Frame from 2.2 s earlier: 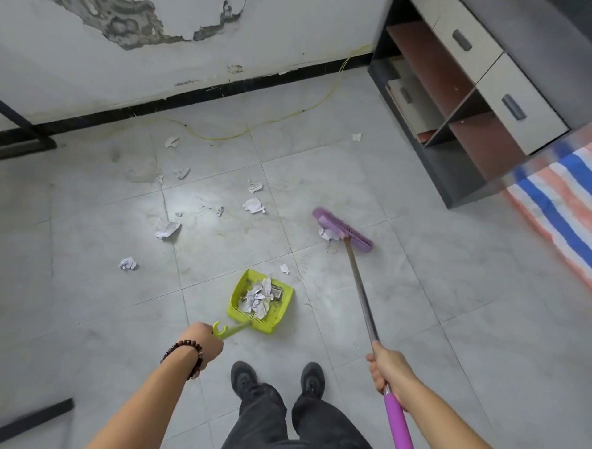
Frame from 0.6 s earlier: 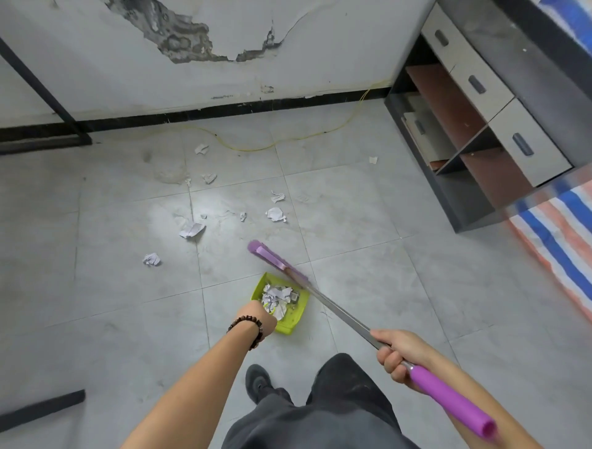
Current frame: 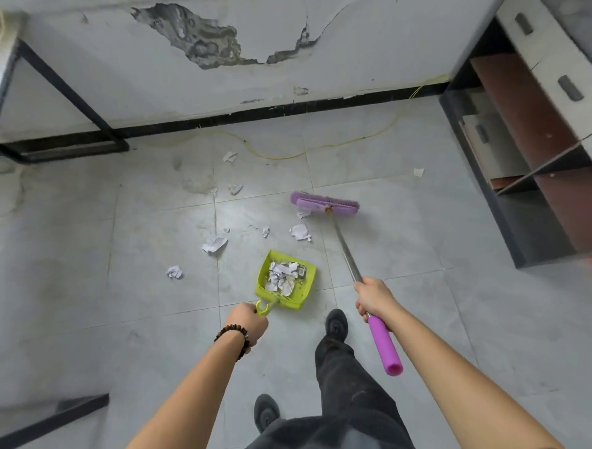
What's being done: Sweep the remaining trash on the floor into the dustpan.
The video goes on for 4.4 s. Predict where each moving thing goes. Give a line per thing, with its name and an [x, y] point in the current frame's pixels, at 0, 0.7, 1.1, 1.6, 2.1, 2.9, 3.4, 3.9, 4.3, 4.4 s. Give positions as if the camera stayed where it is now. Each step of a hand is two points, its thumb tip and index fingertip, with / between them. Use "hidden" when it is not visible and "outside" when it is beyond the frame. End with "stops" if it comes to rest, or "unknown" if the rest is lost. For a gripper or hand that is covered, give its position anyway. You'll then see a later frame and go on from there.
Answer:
purple broom with metal shaft: [350, 261] [346, 251] [264, 213] [263, 261] [217, 227] [211, 258] [143, 251] [172, 277] [169, 208] [176, 183]
green long-handled dustpan: [284, 281] [281, 265] [228, 266] [203, 271] [189, 283] [164, 293] [122, 318] [110, 319] [108, 237] [117, 212]
crumpled white paper: [300, 232] [293, 258] [240, 262] [213, 266] [200, 282] [176, 294] [136, 315] hidden hidden hidden
large folded white paper piece: [215, 245] [215, 245] [215, 245] [215, 245] [215, 245] [154, 282] [114, 302] [110, 259] [107, 224] [115, 198]
left hand: [257, 322]/[264, 324] [256, 293]/[264, 294] [205, 308]/[212, 308] [195, 305]/[193, 310] [166, 329]/[169, 327] [147, 335]/[147, 333] [113, 368]/[112, 364] [109, 344]/[106, 341] [109, 285]/[113, 280] [114, 263]/[120, 259]
right hand: [360, 288]/[354, 293] [377, 256]/[368, 259] [281, 227]/[278, 228] [291, 285]/[283, 279] [239, 247]/[240, 246] [246, 263]/[243, 252] [169, 260]/[165, 263] [200, 269]/[213, 262] [201, 228]/[201, 227] [204, 208]/[203, 206]

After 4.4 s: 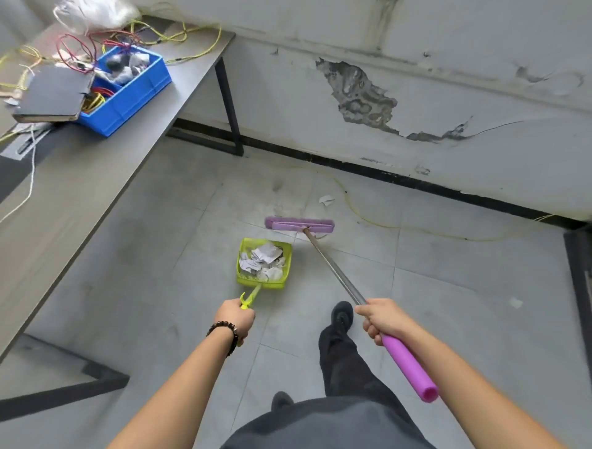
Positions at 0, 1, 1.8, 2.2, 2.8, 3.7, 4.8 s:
purple broom with metal shaft: [339, 274] [361, 204] [328, 177] [320, 216] [321, 207] [344, 250] outside
green long-handled dustpan: [264, 266] [324, 203] [282, 219] [275, 218] [271, 223] [293, 226] outside
large folded white paper piece: [267, 252] [330, 196] hidden hidden hidden hidden hidden
left hand: [243, 317]/[249, 316] [295, 217]/[299, 219] [249, 240]/[255, 244] [245, 239]/[252, 241] [246, 246]/[252, 246] [278, 242]/[280, 239] [539, 248]/[551, 252]
right hand: [357, 313]/[361, 315] [372, 228]/[371, 229] [333, 195]/[333, 196] [336, 241]/[333, 244] [337, 233]/[338, 233] [354, 276]/[359, 275] outside

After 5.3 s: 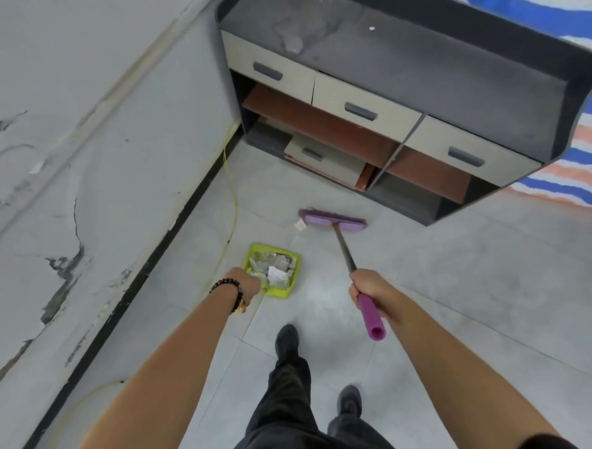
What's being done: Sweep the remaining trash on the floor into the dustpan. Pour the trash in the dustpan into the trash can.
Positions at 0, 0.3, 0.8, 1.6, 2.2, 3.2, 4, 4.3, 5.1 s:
purple broom with metal shaft: [347, 255] [344, 286] [324, 263] [435, 391] outside hidden hidden hidden hidden
green long-handled dustpan: [272, 272] [271, 267] [268, 267] [378, 313] outside outside hidden hidden hidden
left hand: [248, 289]/[249, 293] [251, 281]/[251, 286] [234, 292]/[236, 290] [339, 354]/[344, 359] outside outside unknown
right hand: [355, 285]/[349, 286] [370, 322]/[368, 324] [336, 302]/[329, 302] outside/[436, 447] outside unknown

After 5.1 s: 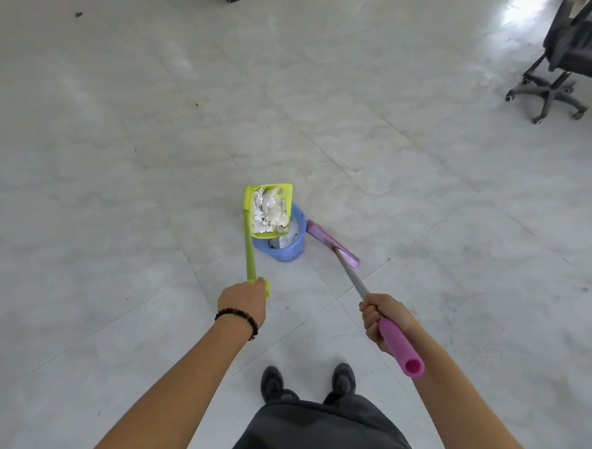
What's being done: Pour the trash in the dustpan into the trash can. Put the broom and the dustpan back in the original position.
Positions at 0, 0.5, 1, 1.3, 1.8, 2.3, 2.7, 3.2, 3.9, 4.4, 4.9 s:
purple broom with metal shaft: [354, 279] [325, 291] [321, 299] [327, 300] [335, 299] [336, 303] [336, 301] [332, 296] [421, 324] outside outside
green long-handled dustpan: [266, 212] [264, 209] [257, 216] [257, 213] [255, 208] [259, 198] [262, 224] [255, 192] [354, 211] [586, 285] outside
left hand: [260, 292]/[261, 276] [242, 335]/[249, 324] [251, 346]/[246, 354] [233, 355]/[229, 359] [253, 357]/[246, 367] [262, 347]/[253, 362] [261, 366]/[254, 371] [257, 312]/[254, 314] [366, 252]/[361, 248] [555, 290]/[557, 285] outside
right hand: [361, 308]/[365, 307] [332, 319]/[336, 316] [328, 327]/[331, 325] [331, 328]/[334, 328] [337, 331]/[341, 329] [339, 334]/[342, 333] [338, 332]/[341, 331] [333, 317]/[335, 318] [465, 326]/[461, 327] outside outside

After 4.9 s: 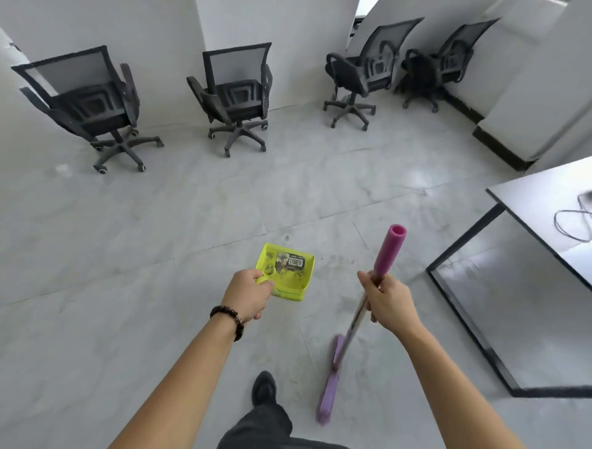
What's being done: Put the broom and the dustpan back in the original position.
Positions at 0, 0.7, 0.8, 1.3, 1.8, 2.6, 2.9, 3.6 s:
purple broom with metal shaft: [357, 319] [413, 126] [417, 106] [442, 68] [493, 44] [558, 18] [576, 21] [590, 43]
green long-handled dustpan: [284, 272] [374, 110] [383, 93] [402, 59] [455, 47] [525, 24] [536, 35] [550, 54]
left hand: [270, 282]/[266, 276] [355, 101]/[355, 107] [364, 85]/[366, 88] [409, 44]/[408, 46] [470, 26]/[470, 26] [545, 6]/[539, 13] [558, 22]/[554, 24] [561, 41]/[563, 42]
right hand: [362, 272]/[365, 288] [435, 101]/[431, 118] [436, 84]/[435, 97] [463, 52]/[459, 63] [515, 31]/[510, 40] [580, 8]/[575, 15] outside/[588, 22] outside

